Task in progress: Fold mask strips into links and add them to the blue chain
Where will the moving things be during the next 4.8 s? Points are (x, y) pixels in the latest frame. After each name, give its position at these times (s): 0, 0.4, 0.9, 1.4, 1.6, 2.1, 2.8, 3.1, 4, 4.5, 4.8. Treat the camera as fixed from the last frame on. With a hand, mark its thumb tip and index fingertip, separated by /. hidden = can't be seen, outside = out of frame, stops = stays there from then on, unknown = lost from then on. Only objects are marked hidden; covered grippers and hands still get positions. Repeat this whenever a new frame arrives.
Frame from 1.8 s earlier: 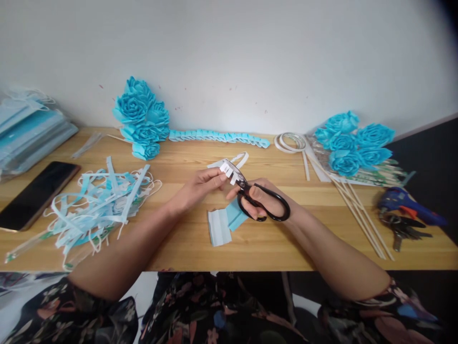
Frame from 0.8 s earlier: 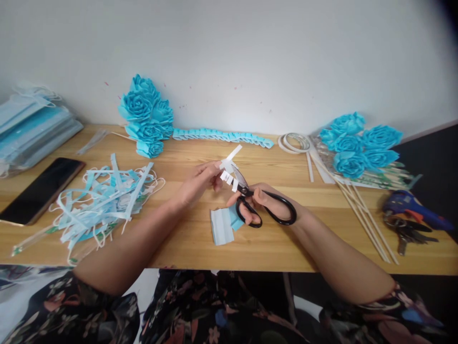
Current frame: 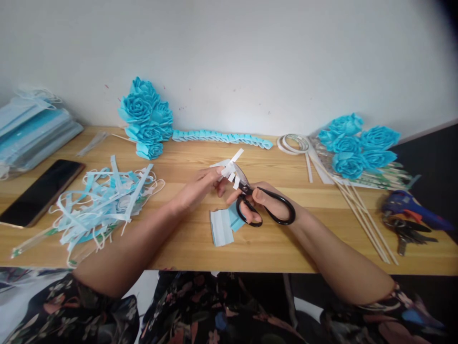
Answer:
black-handled scissors: (253, 197) (254, 196) (256, 195) (270, 204) (261, 228) (376, 227) (315, 237) (287, 219) (289, 212) stops
thin roll of white tape: (229, 165) (229, 165) (230, 164) (231, 156) (223, 153) (261, 174) (269, 171) stops
white and blue mask piece: (218, 165) (218, 165) (218, 165) (218, 165) (218, 165) (218, 165) (218, 165) (218, 165) (221, 167) (222, 177) (213, 172)
white pleated mask piece: (222, 227) (222, 227) (222, 227) (222, 227) (222, 227) (222, 227) (222, 227) (222, 229) (222, 205) stops
left hand: (223, 167)/(226, 185) (223, 167)/(229, 186) (223, 168)/(225, 184) (221, 167)/(221, 174) (221, 164)/(218, 169) (263, 190)/(260, 190) (233, 184)/(233, 183) (226, 219)/(223, 207) (225, 189)/(224, 186) (219, 174)/(212, 153) (216, 174)/(217, 172)
right hand: (255, 191)/(230, 206) (253, 191)/(229, 204) (253, 190)/(229, 202) (269, 189)/(227, 201) (244, 222)/(218, 214) (337, 214)/(324, 180) (299, 218)/(298, 225) (281, 203)/(276, 209) (231, 162)/(229, 163) (228, 173)/(227, 173) (235, 167)/(228, 154)

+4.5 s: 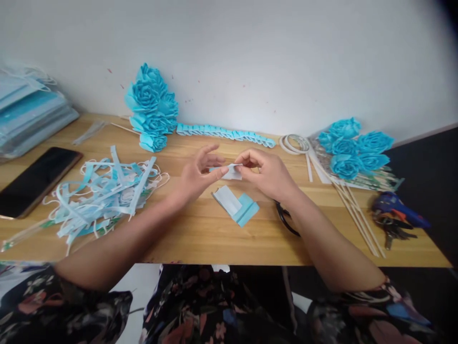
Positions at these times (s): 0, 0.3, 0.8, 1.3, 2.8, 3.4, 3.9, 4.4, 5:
white and blue mask piece: (232, 172) (221, 167) (219, 167) (220, 168) (227, 163) (226, 168) (227, 167) (226, 169) (228, 171)
left hand: (229, 169)/(220, 148) (226, 169)/(225, 167) (226, 169)/(225, 168) (229, 171)/(226, 170) (232, 176)/(228, 179) (229, 173)/(224, 182) (226, 167)/(222, 179) stops
right hand: (238, 168)/(236, 168) (244, 162)/(238, 150) (235, 176)/(231, 171) (234, 173)/(236, 175) (234, 175)/(230, 168) (228, 180)/(226, 172) (230, 177)/(228, 174) (235, 169)/(236, 179) (230, 176)/(227, 171)

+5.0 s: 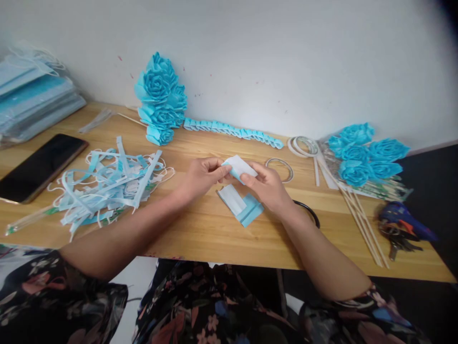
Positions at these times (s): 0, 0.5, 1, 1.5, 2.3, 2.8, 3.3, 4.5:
white and blue mask piece: (239, 169) (240, 168) (233, 161) (232, 163) (231, 164) (230, 166) (231, 163) (241, 169)
right hand: (238, 175)/(234, 170) (237, 177)/(234, 170) (254, 169)/(250, 145) (241, 177)/(233, 179) (237, 177)/(236, 177) (237, 175)/(240, 176) (238, 175)/(241, 174) (236, 179)/(234, 160)

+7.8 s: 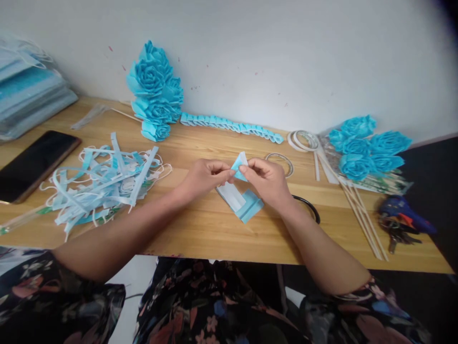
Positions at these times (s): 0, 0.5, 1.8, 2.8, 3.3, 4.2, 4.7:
right hand: (240, 168)/(244, 177) (237, 171)/(238, 169) (242, 165)/(234, 166) (248, 160)/(243, 156) (240, 168)/(240, 169) (241, 167)/(243, 164) (239, 168)/(241, 164)

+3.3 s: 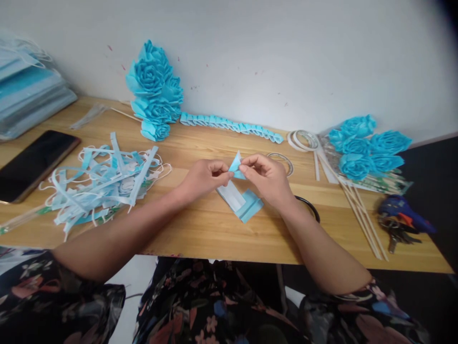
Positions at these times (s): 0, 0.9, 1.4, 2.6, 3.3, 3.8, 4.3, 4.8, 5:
left hand: (232, 175)/(224, 185) (233, 171)/(230, 176) (227, 170)/(227, 180) (232, 173)/(226, 184) (235, 168)/(229, 175) stops
right hand: (239, 168)/(240, 168) (240, 167)/(242, 164) (239, 168)/(241, 164) (248, 158)/(242, 152) (235, 172)/(239, 178) (236, 170)/(240, 176) (244, 165)/(239, 156) (238, 173)/(235, 171) (238, 174)/(237, 171)

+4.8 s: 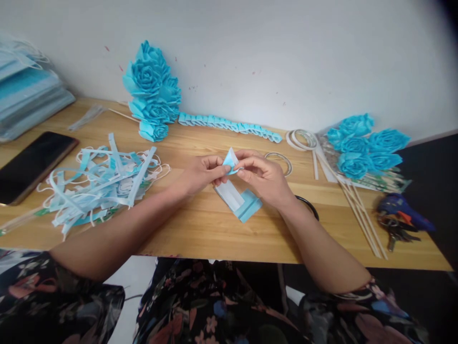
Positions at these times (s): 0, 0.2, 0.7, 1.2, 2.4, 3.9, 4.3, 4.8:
white and blue mask piece: (230, 161) (230, 163) (231, 163) (233, 164) (230, 166) (231, 175) (231, 174) (230, 170)
left hand: (232, 168)/(225, 177) (232, 169)/(225, 176) (234, 171)/(226, 177) (232, 172)/(225, 180) (233, 175)/(225, 180) (237, 178)/(233, 184) (235, 176)/(234, 182) (236, 170)/(233, 178)
right hand: (236, 173)/(234, 171) (236, 174)/(235, 171) (235, 174)/(235, 175) (234, 173)/(233, 153) (236, 171)/(231, 158) (237, 169)/(233, 170) (241, 170)/(227, 173) (242, 170)/(225, 169)

